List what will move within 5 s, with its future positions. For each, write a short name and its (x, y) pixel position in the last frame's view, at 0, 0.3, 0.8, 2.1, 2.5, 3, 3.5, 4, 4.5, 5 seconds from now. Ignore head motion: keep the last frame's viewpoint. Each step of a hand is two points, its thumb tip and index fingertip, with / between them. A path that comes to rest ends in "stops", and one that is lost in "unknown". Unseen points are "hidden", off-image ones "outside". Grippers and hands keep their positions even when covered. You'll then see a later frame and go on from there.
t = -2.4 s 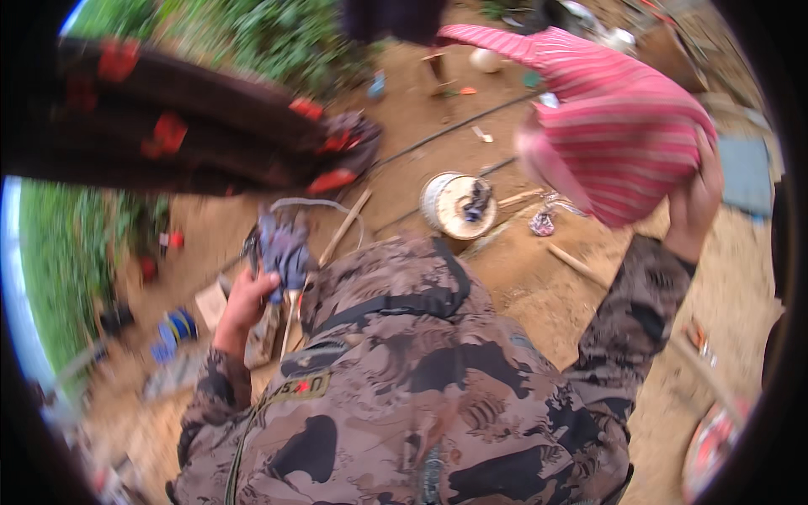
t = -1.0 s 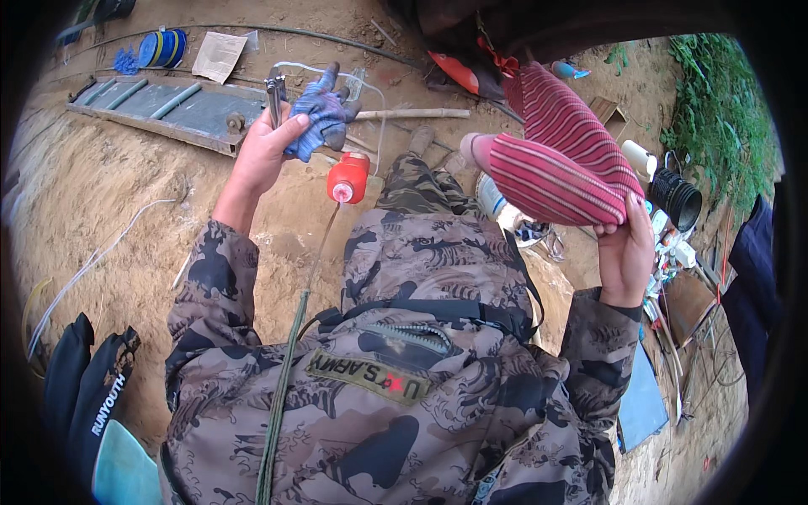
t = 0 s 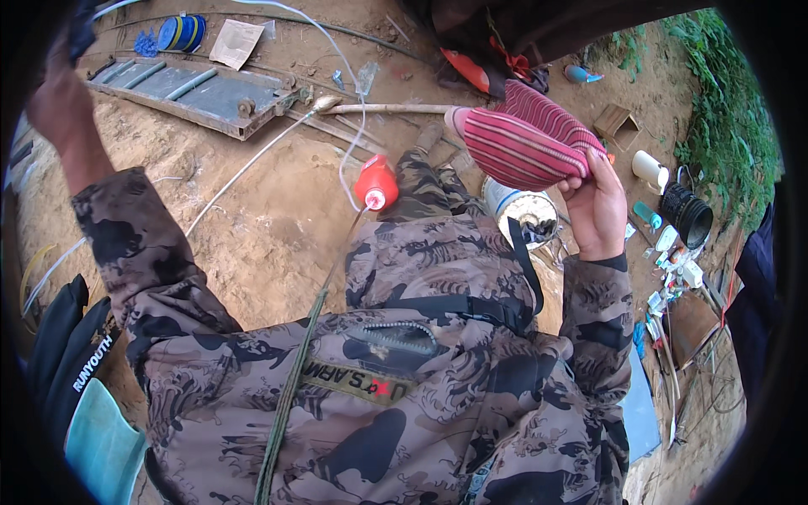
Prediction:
pink striped cloth sleeve: (528, 141) (525, 134) (545, 133) (543, 131) (573, 93) (473, 67) (430, 126) (399, 135) (381, 147) (387, 149)
metal sprayer gun with tube: hidden hidden (333, 107) (338, 39) outside (276, 1) (309, 97) (309, 140) (299, 182) (316, 189)
blue work glove: hidden (192, 28) (383, 102) (392, 26) outside outside (336, 102) (334, 145) (329, 176) (346, 185)
right hand: (595, 154)/(583, 145) (594, 146)/(580, 136) (638, 127)/(634, 138) (631, 152)/(622, 145) (606, 118)/(595, 102) (540, 74)/(540, 56) (496, 137)/(495, 125) (444, 158)/(441, 151) (406, 192)/(410, 189) (424, 177)/(426, 168)

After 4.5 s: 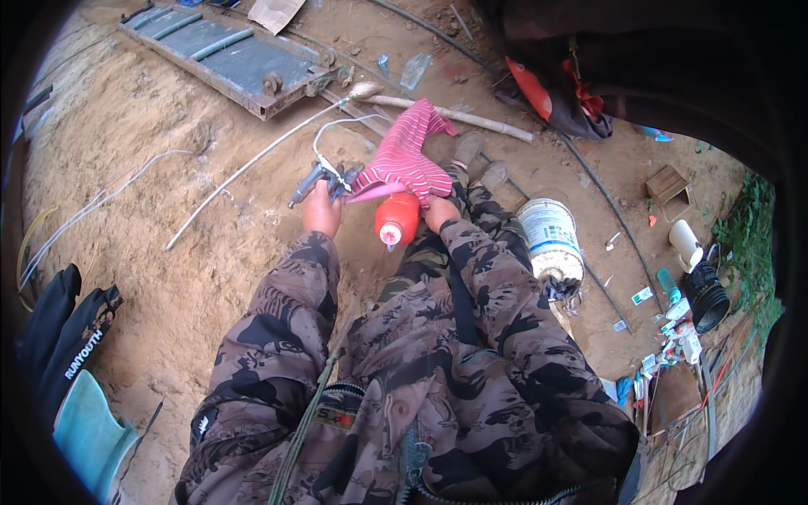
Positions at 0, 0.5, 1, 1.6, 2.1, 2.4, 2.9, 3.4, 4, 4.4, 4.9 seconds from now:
pink striped cloth sleeve: (404, 158) (409, 163) (410, 144) (401, 157) (417, 185) (423, 191) (410, 159) (437, 158) (441, 176) (418, 166) (417, 164)
red plastic bottle: (396, 218) (396, 218) (409, 214) (402, 225) (411, 255) stops
metal sprayer gun with tube: (308, 184) (325, 194) (326, 167) (330, 184) (337, 202) (331, 199) (321, 165) (347, 173) (349, 178) (315, 176) (323, 182)
blue work glove: (341, 182) (357, 195) (363, 175) (354, 196) (355, 223) (355, 211) (338, 175) (363, 186) (365, 189) (331, 185) (339, 190)
left hand: (340, 197)/(329, 185) (353, 209)/(342, 195) (355, 189)/(344, 176) (347, 217)/(342, 196) (352, 246)/(356, 216) (353, 233)/(358, 204) (340, 187)/(338, 175) (366, 194)/(356, 179) (363, 206)/(354, 185) (328, 204)/(331, 183) (339, 204)/(338, 187)
right hand: (423, 209)/(428, 205) (442, 200)/(448, 190) (426, 188)/(408, 195) (417, 174)/(395, 188) (435, 182)/(431, 194) (419, 207)/(427, 205) (424, 240)/(425, 233) (466, 220)/(465, 213) (454, 235)/(451, 232) (463, 224)/(462, 210) (450, 215)/(450, 198)

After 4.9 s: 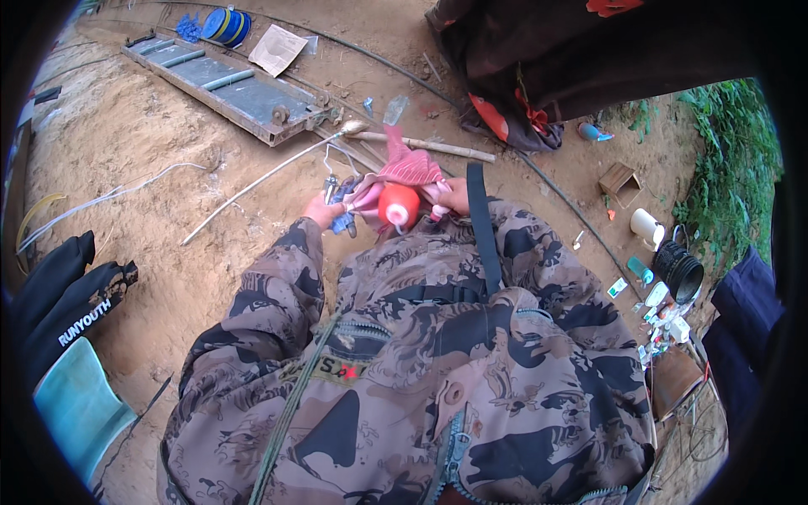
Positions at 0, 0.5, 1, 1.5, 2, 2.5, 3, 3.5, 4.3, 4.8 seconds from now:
pink striped cloth sleeve: (404, 170) (399, 174) (400, 183) (423, 168) (411, 149) (393, 140) (421, 133) (430, 145) (412, 186) (394, 182)
red plastic bottle: (399, 205) (399, 223) (408, 215) (430, 196) (436, 182) (408, 182) (389, 190) (382, 205) (453, 188) (445, 193)
metal sprayer gun with tube: (331, 189) (336, 186) (344, 183) (362, 172) (347, 129) (356, 184) hidden hidden (361, 186) (326, 147)
blue work glove: (343, 196) (355, 189) (359, 187) (382, 176) (366, 142) (377, 194) (401, 184) (417, 197) (363, 231) (341, 160)
left hand: (344, 206)/(342, 195) (354, 196)/(355, 191) (360, 201)/(353, 190) (384, 193)/(372, 177) (365, 160)/(365, 147) (369, 192)/(367, 183) (403, 149)/(420, 163) (424, 156)/(436, 178) (369, 208)/(375, 197) (344, 187)/(356, 148)
right hand: (431, 202)/(430, 192) (407, 239)/(393, 221) (428, 231)/(428, 218) (460, 214)/(461, 185) (458, 199)/(465, 170) (451, 196)/(459, 162) (454, 227)/(467, 187) (449, 242)/(458, 204) (480, 211)/(502, 181) (460, 209)/(469, 180)

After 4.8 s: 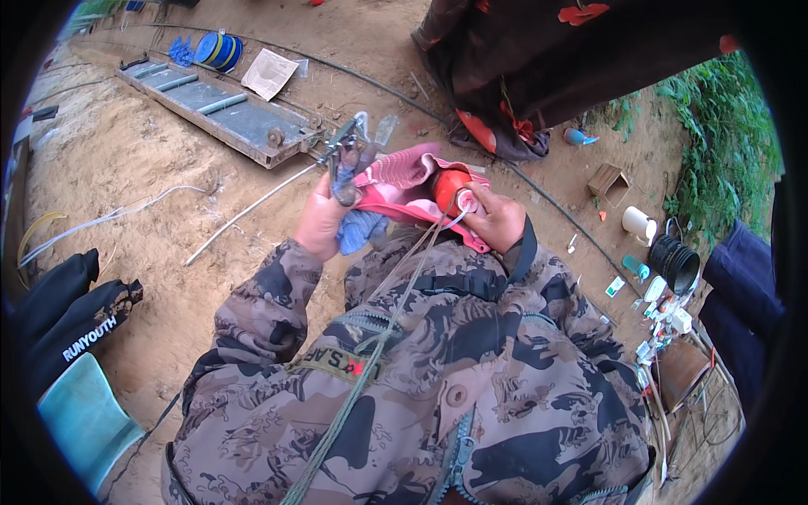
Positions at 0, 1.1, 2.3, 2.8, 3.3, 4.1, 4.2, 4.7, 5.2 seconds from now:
pink striped cloth sleeve: (404, 187) (376, 234) (382, 235) (388, 233) (381, 235) (371, 222) (372, 223) (374, 216) (362, 215)
metal sprayer gun with tube: (341, 151) (221, 146) (269, 181) (345, 230) (331, 221) (342, 210) (342, 209) (332, 202) (321, 188)
blue work glove: (355, 164) (248, 176) (299, 210) (352, 261) (350, 245) (350, 240) (349, 238) (341, 234) (332, 221)
left hand: (361, 188)/(367, 154) (250, 211)/(254, 155) (290, 218)/(295, 188) (355, 300)/(349, 262) (353, 285)/(350, 239) (361, 271)/(358, 220) (361, 274)/(357, 222) (356, 258)/(344, 221) (347, 238)/(338, 210)
right hand: (466, 212)/(472, 184) (468, 238)/(458, 214) (407, 225)/(403, 200) (427, 256)/(413, 235) (416, 276)/(383, 260) (371, 287)/(354, 277) (373, 288)/(356, 278) (369, 274)/(361, 262) (359, 275)/(336, 242)

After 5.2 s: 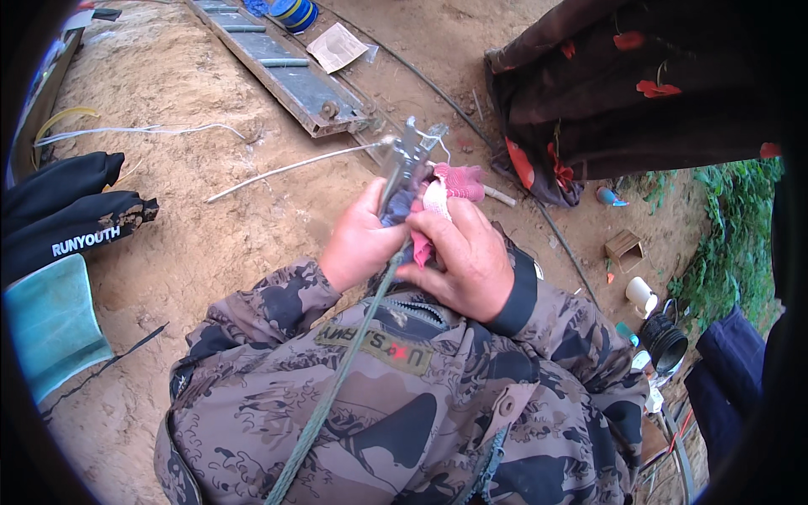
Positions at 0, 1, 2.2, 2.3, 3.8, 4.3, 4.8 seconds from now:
pink striped cloth sleeve: (442, 202) (448, 220) (425, 218) (422, 216) (425, 219) (421, 234) (409, 179)
metal sprayer gun with tube: (404, 164) (407, 190) (379, 194) (371, 191) (393, 191) (396, 195) (380, 138)
blue work glove: (404, 199) (413, 216) (400, 204) (393, 204) (404, 206) (401, 217) (389, 161)
left hand: (416, 220)/(412, 191) (417, 242)/(415, 210) (404, 226)/(396, 207) (402, 222)/(393, 205) (399, 247)/(406, 200) (391, 257)/(406, 204) (400, 179)/(410, 156)
right hand: (423, 258)/(419, 219) (427, 287)/(412, 257) (433, 275)/(425, 236) (429, 281)/(420, 240) (437, 274)/(433, 258) (471, 247)/(482, 243) (413, 265)/(404, 241)

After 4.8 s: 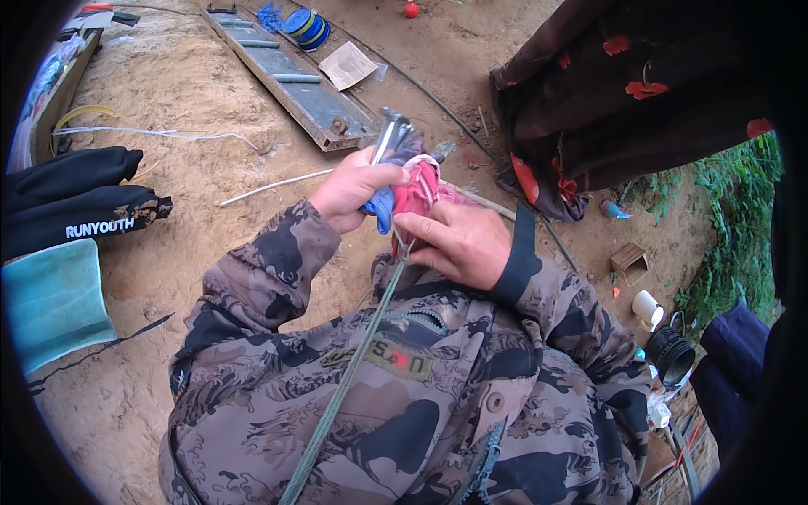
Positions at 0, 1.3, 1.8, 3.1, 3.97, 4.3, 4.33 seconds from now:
pink striped cloth sleeve: (417, 192) (375, 263) stops
metal sprayer gun with tube: (389, 136) (336, 119) (365, 226) (264, 91) outside outside outside
blue work glove: (398, 158) (342, 143) (373, 243) (284, 94) outside outside outside
blue work glove: hidden (375, 265) (375, 265) (453, 54) outside outside outside
left hand: (407, 173)/(416, 154) (346, 136)/(350, 138) (373, 257)/(373, 237) (268, 85)/(290, 81) outside outside outside
right hand: (419, 253)/(410, 229) (500, 259)/(497, 247) (442, 266)/(434, 253) (466, 70)/(459, 73) outside outside outside

